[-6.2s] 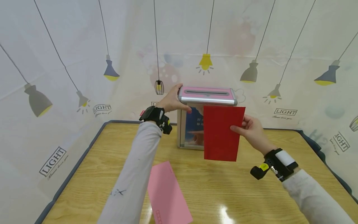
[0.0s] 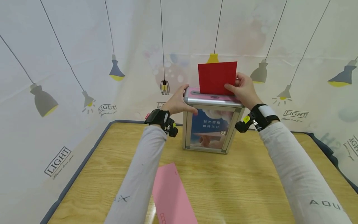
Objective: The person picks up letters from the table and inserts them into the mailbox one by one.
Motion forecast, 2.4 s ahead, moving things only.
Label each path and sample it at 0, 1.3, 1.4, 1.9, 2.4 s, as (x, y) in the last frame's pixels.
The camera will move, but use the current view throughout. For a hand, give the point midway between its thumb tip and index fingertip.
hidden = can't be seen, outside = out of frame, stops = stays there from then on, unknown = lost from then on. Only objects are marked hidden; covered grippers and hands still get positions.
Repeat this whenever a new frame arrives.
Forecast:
red envelope: (217, 81) (215, 90) (215, 90) hidden hidden

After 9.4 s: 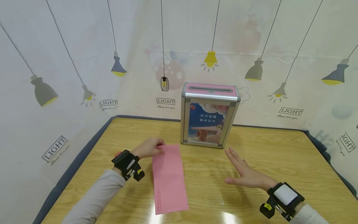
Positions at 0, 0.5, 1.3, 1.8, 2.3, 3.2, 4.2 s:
pink envelope: (169, 178) (175, 164) (196, 150) (202, 145) (206, 139) (207, 121) (195, 90)
left hand: (165, 149) (172, 138) (196, 129) (202, 125) (206, 117) (200, 113) (187, 84)
right hand: (223, 160) (222, 155) (202, 151) (205, 153) (208, 149) (210, 134) (224, 100)

